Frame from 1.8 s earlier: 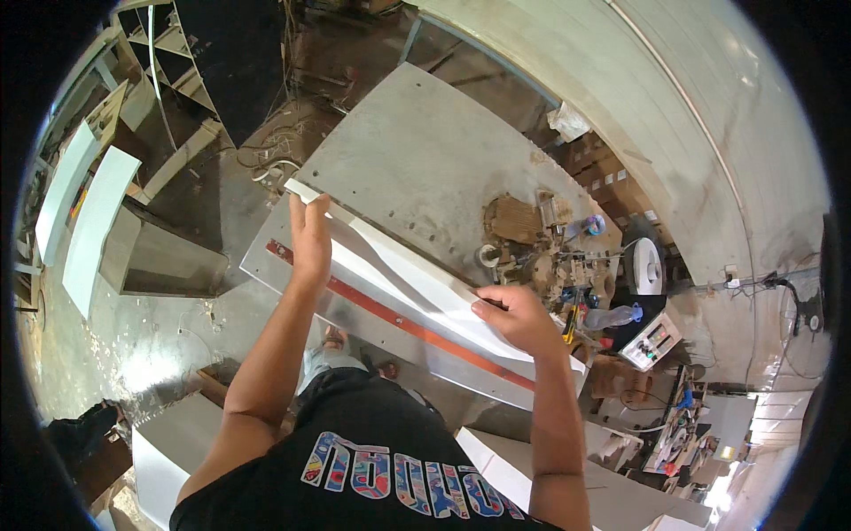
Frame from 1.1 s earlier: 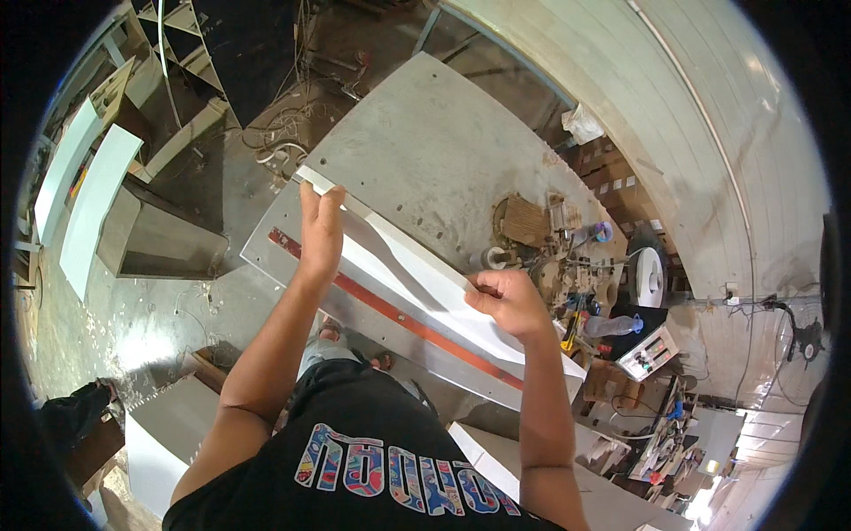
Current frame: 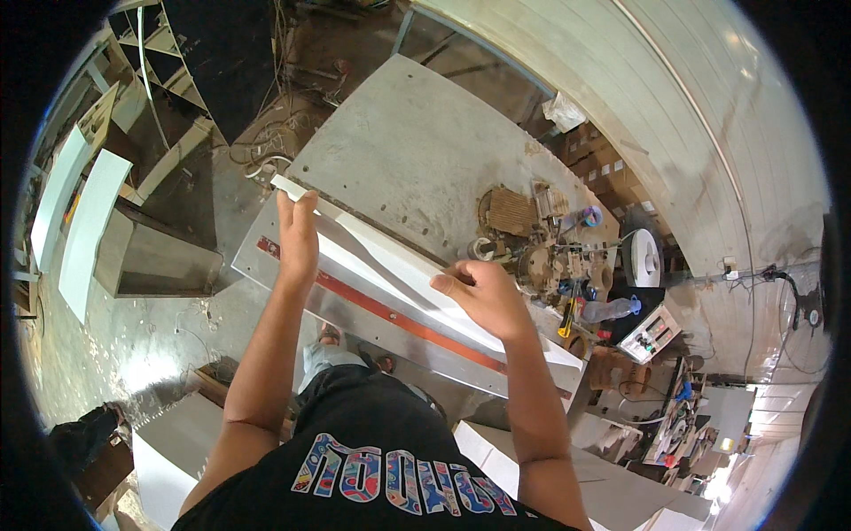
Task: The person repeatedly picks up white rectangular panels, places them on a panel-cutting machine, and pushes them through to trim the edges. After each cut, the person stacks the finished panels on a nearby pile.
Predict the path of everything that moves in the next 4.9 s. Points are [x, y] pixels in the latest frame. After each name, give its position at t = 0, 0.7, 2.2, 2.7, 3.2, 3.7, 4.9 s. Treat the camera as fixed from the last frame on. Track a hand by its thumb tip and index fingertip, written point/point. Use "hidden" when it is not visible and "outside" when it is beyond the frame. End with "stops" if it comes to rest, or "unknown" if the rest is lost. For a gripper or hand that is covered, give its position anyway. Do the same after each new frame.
white notched panel: [406, 281] [409, 282] [406, 281] [402, 281] [401, 283] [411, 289] [425, 298]
left hand: [306, 193]/[305, 179] [309, 189]/[309, 185] [305, 193]/[305, 190] [305, 195]/[308, 193] [305, 198]/[307, 198] [302, 201]/[305, 192] [280, 174]/[304, 184]
right hand: [431, 282]/[445, 283] [465, 292]/[467, 283] [471, 294]/[475, 302] [457, 285]/[450, 286] [444, 279]/[444, 284] [367, 249]/[393, 209] [579, 347]/[583, 315]

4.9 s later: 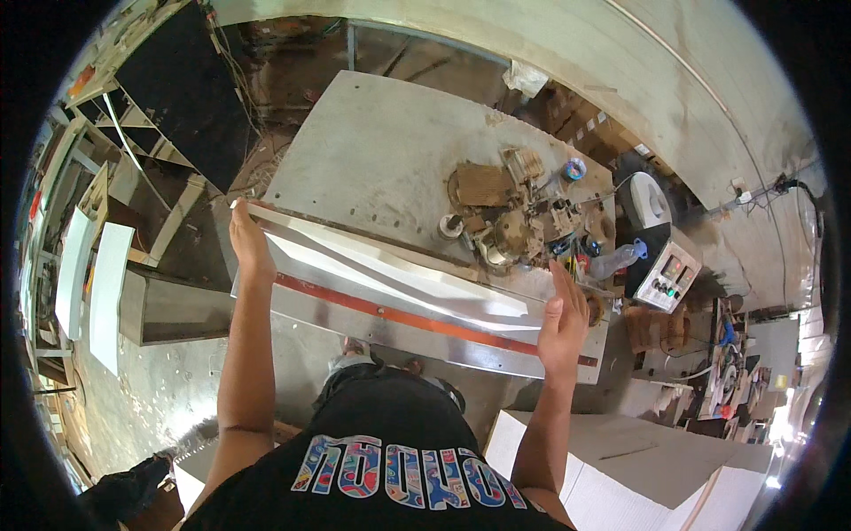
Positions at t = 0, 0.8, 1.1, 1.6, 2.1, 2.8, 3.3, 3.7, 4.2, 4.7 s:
white notched panel: [396, 283] [390, 267] [395, 286] [438, 314] [409, 508] outside outside outside outside outside
left hand: [238, 202]/[262, 205] [260, 209]/[271, 205] [310, 264]/[299, 244] [329, 237]/[333, 225] [424, 392]/[428, 375] [473, 501]/[467, 500] outside outside outside [358, 513]/[359, 506]
right hand: [555, 297]/[560, 263] [516, 322]/[528, 306] [509, 328]/[521, 321] [507, 425]/[507, 422] outside outside/[291, 527] [303, 530]/[297, 526] [287, 516]/[294, 516] [293, 527]/[297, 526] [296, 512]/[299, 509]

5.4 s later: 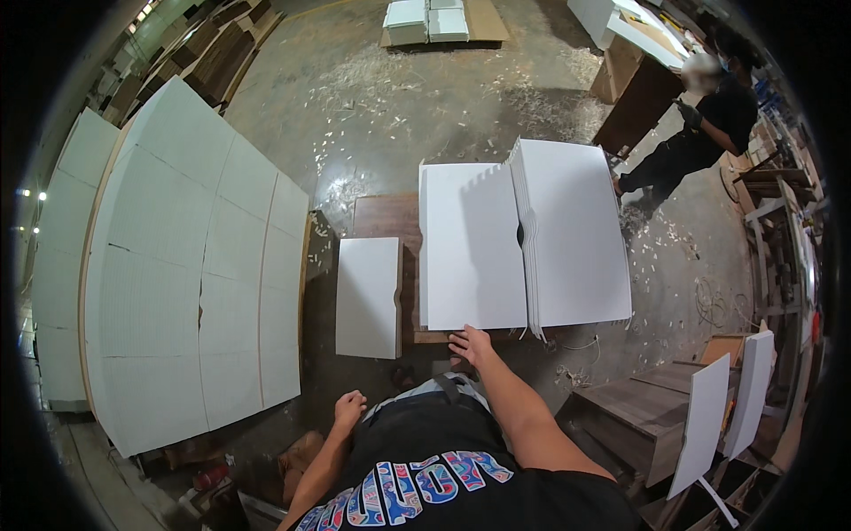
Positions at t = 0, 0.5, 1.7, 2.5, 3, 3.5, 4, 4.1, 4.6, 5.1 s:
white notched panel: [473, 247] [471, 248] [460, 242] [448, 242] [448, 242] [448, 242] [448, 242] [448, 242] hidden hidden
white notched panel: [368, 296] [368, 296] [368, 296] [370, 292] [376, 298] [353, 300] [354, 316] [346, 327] [297, 403] [384, 515]
left hand: [359, 393]/[361, 391] [360, 396]/[364, 397] [370, 393]/[370, 391] [353, 349]/[341, 344] [364, 360]/[352, 355] [339, 362]/[342, 368] [356, 355]/[366, 361] [366, 363]/[380, 367] [341, 478]/[339, 455] outside/[441, 522]
right hand: [466, 326]/[461, 329] [478, 325]/[479, 324] [491, 316]/[489, 319] [404, 342]/[413, 337] [419, 354]/[425, 348] [410, 339]/[413, 346] [360, 331]/[365, 329] [357, 339]/[359, 339] [325, 324]/[323, 325] [315, 469]/[320, 466]

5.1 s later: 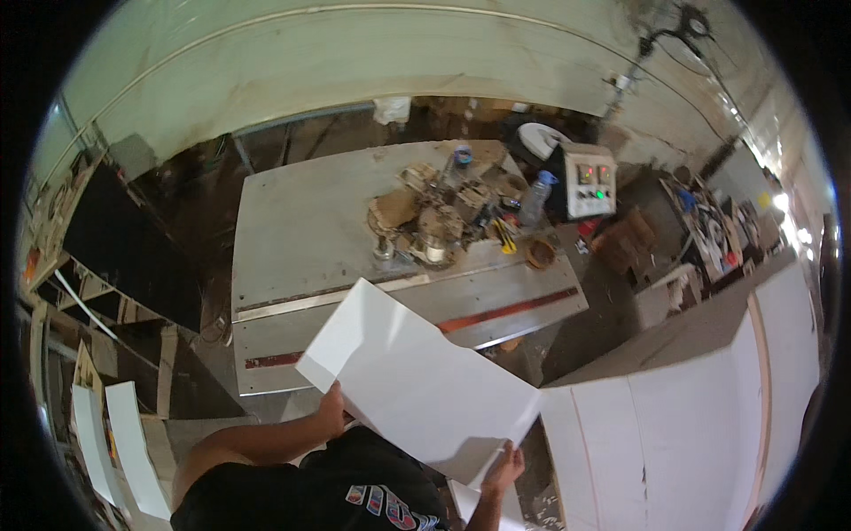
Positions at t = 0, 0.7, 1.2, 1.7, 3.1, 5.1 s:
white notched panel: [419, 385] [371, 319] [364, 327] [366, 329] [358, 310] [478, 325]
left hand: [341, 379]/[353, 383] [298, 333]/[288, 312] [285, 334]/[281, 320] [280, 333]/[281, 322] [277, 326]/[277, 311] [392, 347]/[372, 354]
right hand: [508, 444]/[503, 446] [522, 300]/[528, 296] [438, 192]/[438, 189] [452, 199]/[459, 203] [490, 273]/[490, 257] [558, 336]/[563, 320]

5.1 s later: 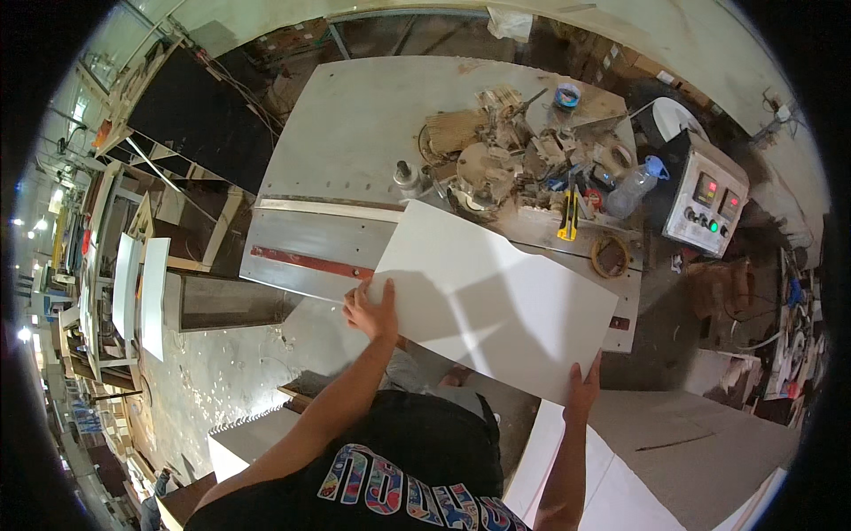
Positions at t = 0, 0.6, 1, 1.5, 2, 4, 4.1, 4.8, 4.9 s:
white notched panel: [492, 305] [443, 281] [417, 271] [389, 258] [366, 253] [265, 239] [262, 243] [293, 429] [297, 438]
left hand: [391, 285]/[369, 283] [347, 268]/[330, 267] [323, 253]/[296, 249] [358, 268]/[340, 256] [327, 266]/[313, 254] [208, 306]/[225, 309] [207, 321]/[224, 320] [298, 495]/[298, 480] [311, 503]/[310, 488]
right hand: [575, 366]/[595, 349] [535, 355]/[562, 339] [508, 357]/[540, 341] [439, 359]/[476, 309] [417, 355]/[444, 300] [332, 207]/[339, 195] [325, 216]/[329, 203] [282, 358]/[272, 350] [267, 380]/[258, 372]

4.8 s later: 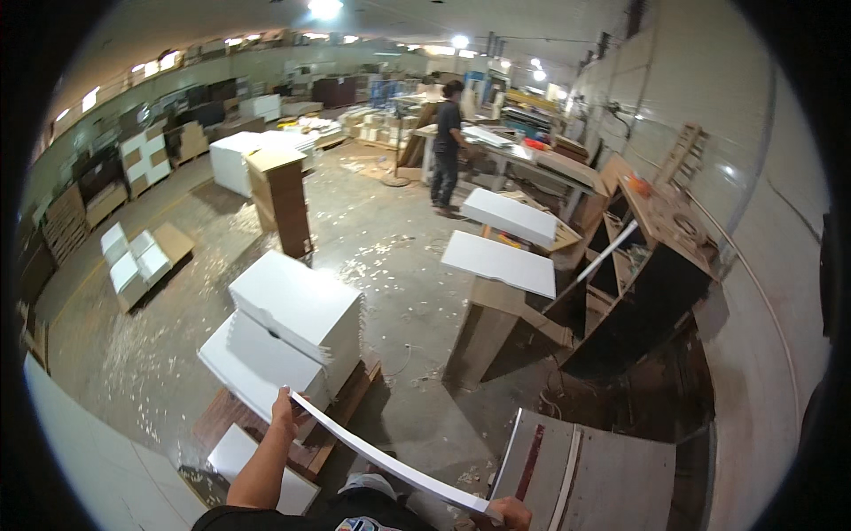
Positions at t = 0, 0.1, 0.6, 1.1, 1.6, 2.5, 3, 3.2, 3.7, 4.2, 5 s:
white notched panel: [379, 458] [371, 460] [325, 423] [270, 389] [279, 383] [249, 359] [258, 374] [263, 373] [267, 373] [267, 371] [278, 349]
left hand: [287, 388]/[302, 394] [274, 393]/[290, 398] [228, 407]/[243, 408] [192, 392]/[203, 385] [242, 406]/[245, 405] [259, 402]/[259, 401] [297, 429]/[275, 434] [302, 431]/[274, 429] [289, 432]/[275, 428] [286, 429]/[274, 426] [285, 511]/[285, 525]
right hand: [475, 513]/[484, 507] [460, 501]/[468, 494] [375, 398]/[378, 388] [278, 344]/[270, 335] [296, 369]/[271, 367] [277, 377]/[255, 381] [325, 408]/[322, 407] [328, 401]/[330, 403] [323, 388]/[324, 391] [315, 382]/[318, 386] [356, 431]/[359, 432]

